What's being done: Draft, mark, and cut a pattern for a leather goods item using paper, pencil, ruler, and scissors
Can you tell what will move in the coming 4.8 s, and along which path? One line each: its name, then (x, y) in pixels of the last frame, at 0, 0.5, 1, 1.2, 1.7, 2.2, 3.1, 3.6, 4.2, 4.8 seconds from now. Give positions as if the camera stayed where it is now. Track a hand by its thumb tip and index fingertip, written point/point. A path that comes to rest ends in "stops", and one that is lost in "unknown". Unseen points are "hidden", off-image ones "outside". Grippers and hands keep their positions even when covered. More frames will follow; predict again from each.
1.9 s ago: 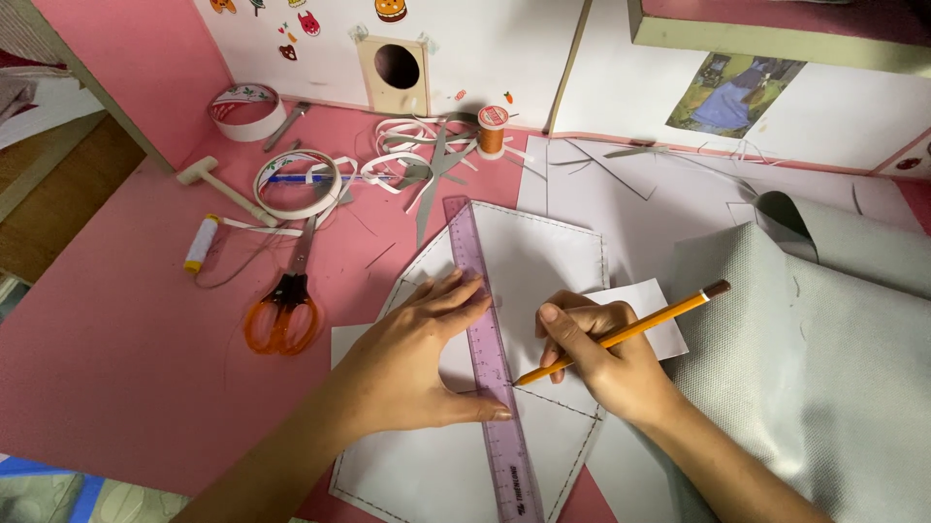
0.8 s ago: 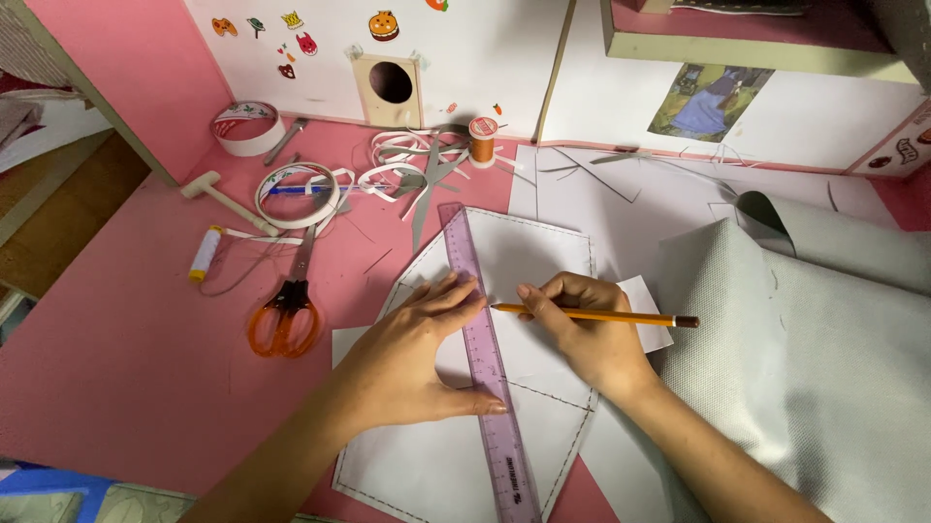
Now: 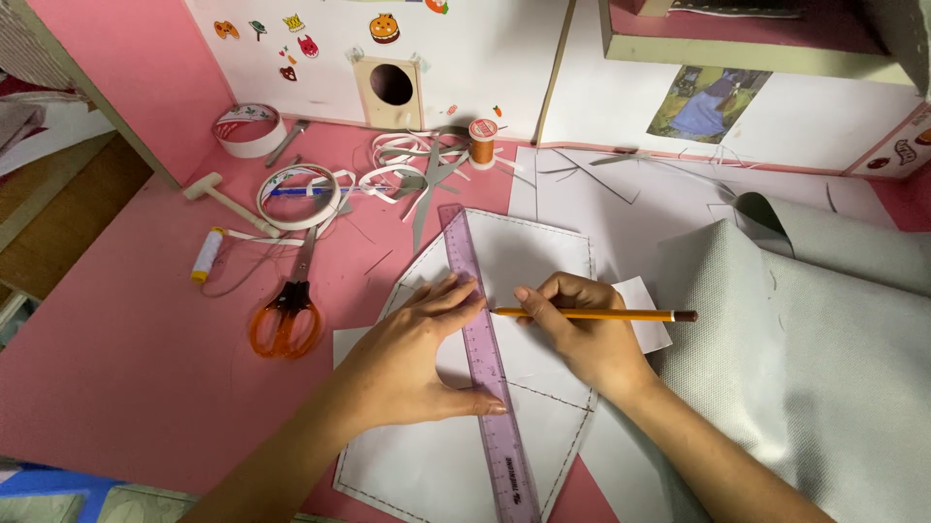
translucent purple ruler: (484, 366) (487, 368) (486, 366) (478, 356) (499, 216) (462, 230) (462, 230) (462, 230) hidden hidden
orange pencil: (594, 314) (604, 311) (605, 318) (633, 297) (650, 191) (555, 257) stops
orange-handled scissors: (295, 291) (295, 291) (295, 291) (295, 291) (295, 291) (284, 306) (663, 226) (569, 272) (527, 320) (525, 324)
white paper strip: (512, 343) (512, 343) (512, 343) (512, 343) (496, 345) (490, 341) (501, 339) (462, 193) (483, 193) (492, 217)
left hand: (501, 415)/(486, 301) (504, 413)/(487, 302) (501, 415)/(487, 305) (482, 406)/(485, 309) (416, 277)/(472, 272) (315, 261)/(298, 263) (480, 386)/(486, 302) (429, 216)/(431, 215) (424, 188)/(374, 225) (442, 204)/(387, 235)
right hand: (518, 291)/(529, 322) (527, 284)/(535, 318) (526, 310)/(544, 347) (574, 249)/(549, 292) (621, 232)/(625, 246) (594, 269)/(589, 247) (636, 241)/(634, 205) (569, 314)/(561, 258) (539, 370)/(497, 306) (537, 372)/(492, 309)

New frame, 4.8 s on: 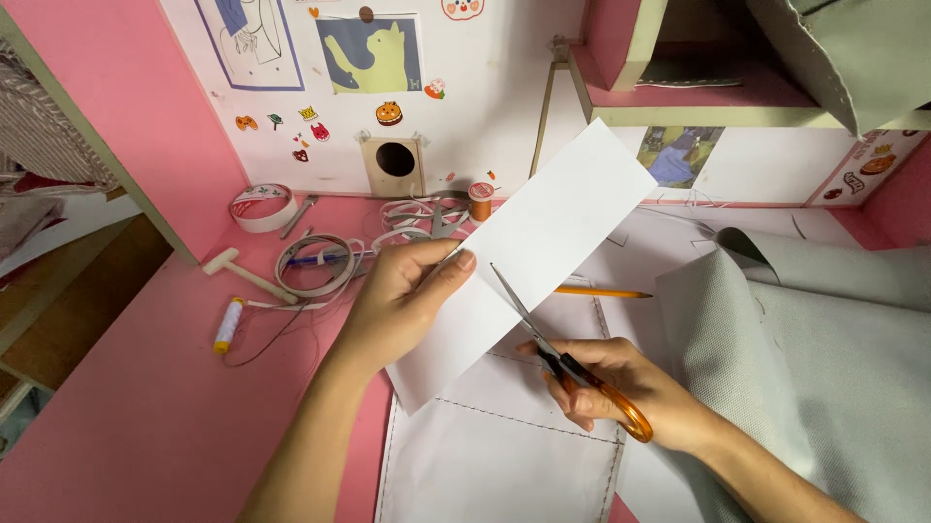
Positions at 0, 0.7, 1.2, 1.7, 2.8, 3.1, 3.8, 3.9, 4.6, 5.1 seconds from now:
white paper strip: (509, 264) (507, 267) (506, 271) (499, 268) (490, 271) (494, 270) (497, 299) (499, 298) (492, 311) (496, 310)
left hand: (469, 255)/(422, 286) (471, 255)/(423, 288) (472, 256)/(424, 289) (466, 252)/(418, 287) (458, 250)/(411, 285) (457, 252)/(410, 285) (480, 313)/(493, 231) (491, 303)/(479, 255) (485, 318)/(473, 330) (481, 301)/(475, 321)
right hand: (573, 401)/(518, 350) (572, 400)/(516, 350) (563, 401)/(516, 350) (545, 404)/(515, 346) (534, 402)/(517, 351) (535, 403)/(518, 352) (551, 405)/(518, 354) (546, 397)/(522, 351) stops

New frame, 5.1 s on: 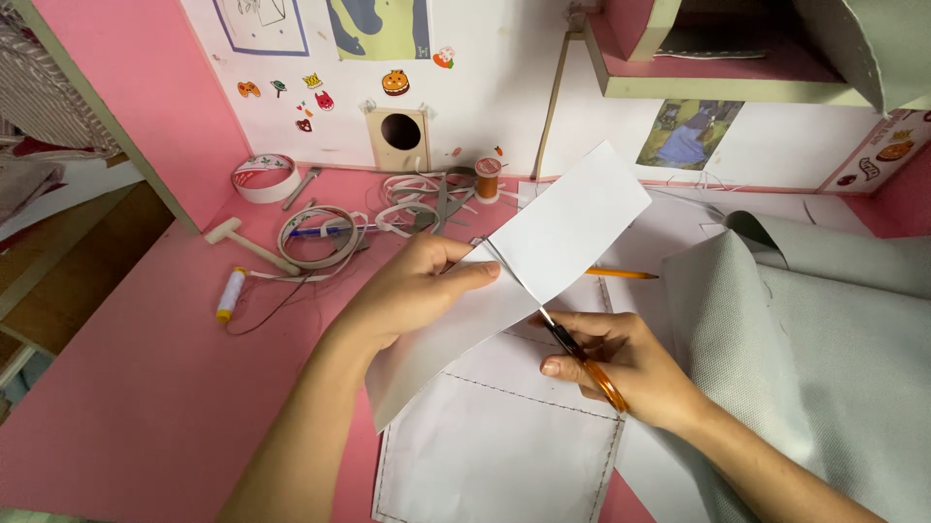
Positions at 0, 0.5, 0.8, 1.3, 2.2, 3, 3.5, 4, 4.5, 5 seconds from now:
orange-handled scissors: (559, 334) (558, 332) (558, 330) (556, 334) (560, 331) (560, 327) (622, 275) (565, 279) (596, 276) (624, 253)
white paper strip: (502, 285) (498, 284) (492, 287) (453, 316) (469, 319) (469, 315) (453, 291) (506, 283) (522, 285) (561, 353)
left hand: (488, 274)/(482, 294) (494, 268)/(448, 288) (495, 269)/(446, 286) (495, 268)/(448, 283) (509, 265)/(487, 296) (508, 260)/(479, 286) (451, 222)/(454, 209) (459, 223)/(457, 217) (497, 244)/(492, 221) (551, 291)/(558, 261)
right hand: (544, 368)/(537, 317) (539, 367)/(524, 320) (541, 370)/(525, 318) (539, 368)/(523, 333) (541, 365)/(521, 326) (536, 359)/(523, 330) (590, 299)/(620, 258) (542, 322)/(553, 279) (561, 312)/(574, 283) (605, 269)/(591, 269)

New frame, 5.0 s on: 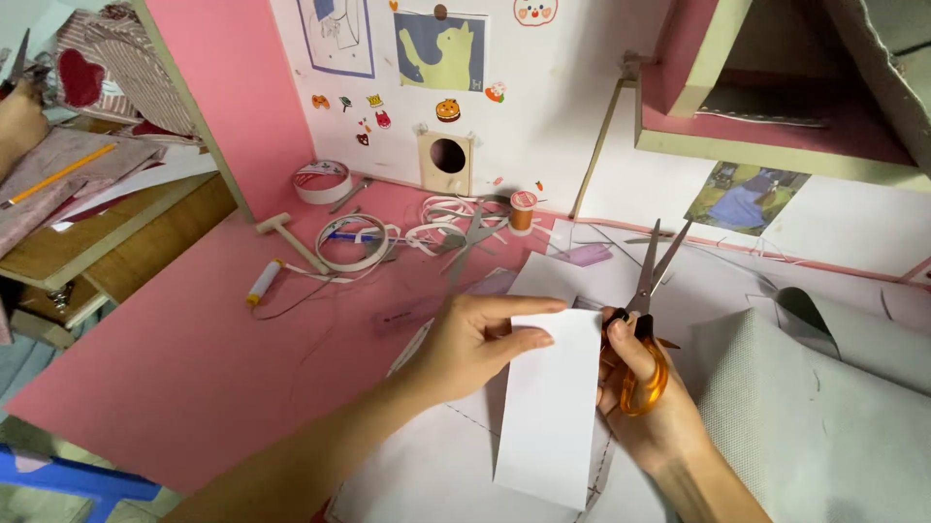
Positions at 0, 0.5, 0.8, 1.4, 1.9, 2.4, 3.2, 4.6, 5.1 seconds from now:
orange-handled scissors: (637, 314) (643, 322) (627, 328) (625, 326) (628, 325) (636, 318) (625, 331) (653, 330) (648, 335)
white paper strip: (550, 404) (554, 423) (537, 436) (559, 426) (571, 433) (554, 413) (542, 349) (577, 389) (574, 399)
left hand: (549, 339)/(563, 309) (561, 345)/(582, 346) (540, 347)/(595, 367) (583, 359)/(607, 338) (582, 373)/(610, 341) (567, 337)/(564, 320) (545, 316)/(541, 285) (595, 351)/(586, 301) (596, 349)/(579, 318)
right hand: (612, 327)/(601, 324) (624, 329)/(605, 323) (595, 368)/(587, 337) (616, 350)/(587, 331) (621, 344)/(590, 339) (635, 314)/(598, 323) (576, 354)/(590, 331) (617, 326)/(625, 319) (602, 352)/(613, 328)

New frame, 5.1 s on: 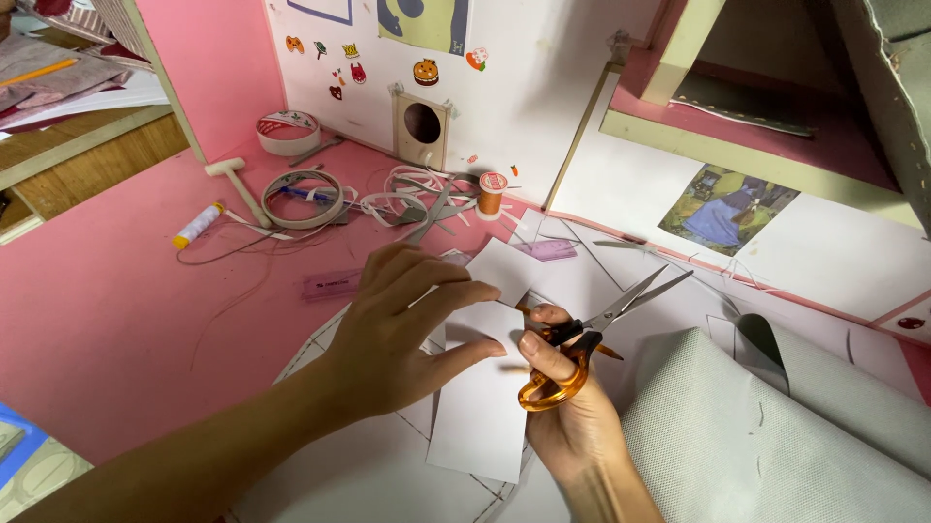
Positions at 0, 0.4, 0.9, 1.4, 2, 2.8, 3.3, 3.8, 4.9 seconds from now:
orange-handled scissors: (580, 333) (581, 332) (580, 327) (565, 322) (530, 351) (525, 329) (527, 328) (641, 353) (612, 379)
white paper strip: (482, 389) (479, 399) (481, 413) (494, 428) (476, 445) (529, 437) (532, 429) (373, 264) (337, 279)
left hand: (509, 337)/(489, 298) (502, 344)/(477, 313) (502, 355)/(466, 315) (505, 351)/(511, 342) (490, 399)/(489, 379) (482, 340)/(473, 355) (474, 348)/(455, 364) (387, 202)/(388, 237) (339, 203)/(361, 187)
right hand: (527, 344)/(546, 321) (522, 345)/(539, 321) (517, 345)/(536, 319) (576, 303)/(521, 312) (508, 411)/(473, 328) (545, 338)/(456, 386) (554, 329)/(435, 386) (579, 382)/(647, 344) (620, 404)/(649, 386)

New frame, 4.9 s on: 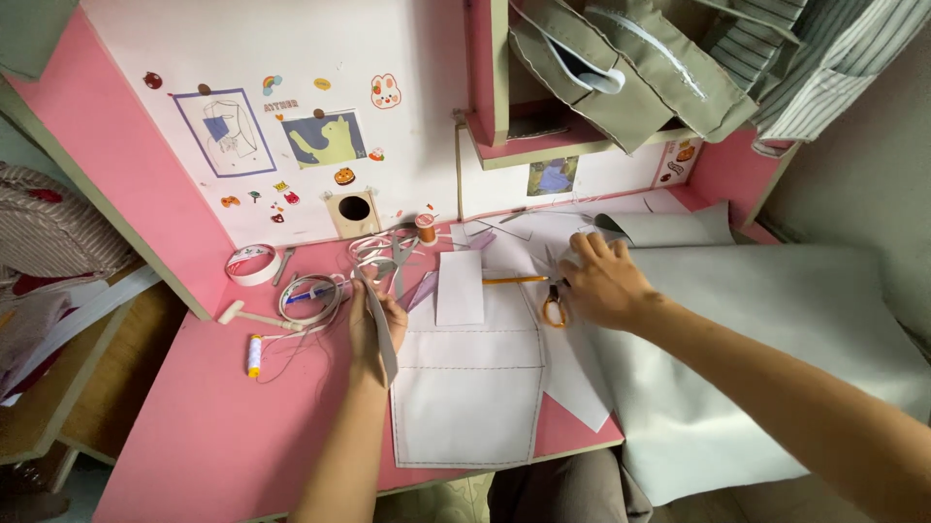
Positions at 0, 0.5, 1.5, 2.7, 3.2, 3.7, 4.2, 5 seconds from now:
orange-handled scissors: (557, 288) (474, 248) stops
white paper strip: (381, 331) (386, 324) (369, 340) (412, 366) (486, 360) (484, 361) (489, 355) (483, 350)
paper pattern with dashed outline: (468, 370) (468, 370) (519, 388) (486, 338) (494, 337) stops
left hand: (357, 286)/(363, 270) (389, 283)/(397, 285) (376, 276)/(392, 291) (425, 313)/(409, 298) (502, 382)/(488, 327) (499, 397)/(491, 325) (502, 374)/(480, 293) (485, 376)/(455, 306)
right hand: (567, 288)/(573, 274) (605, 445)/(597, 416) (636, 418)/(630, 428) (553, 287)/(540, 277) (517, 315)/(509, 309) (512, 312)/(503, 304) (508, 318)/(502, 312) (510, 361)/(497, 317)

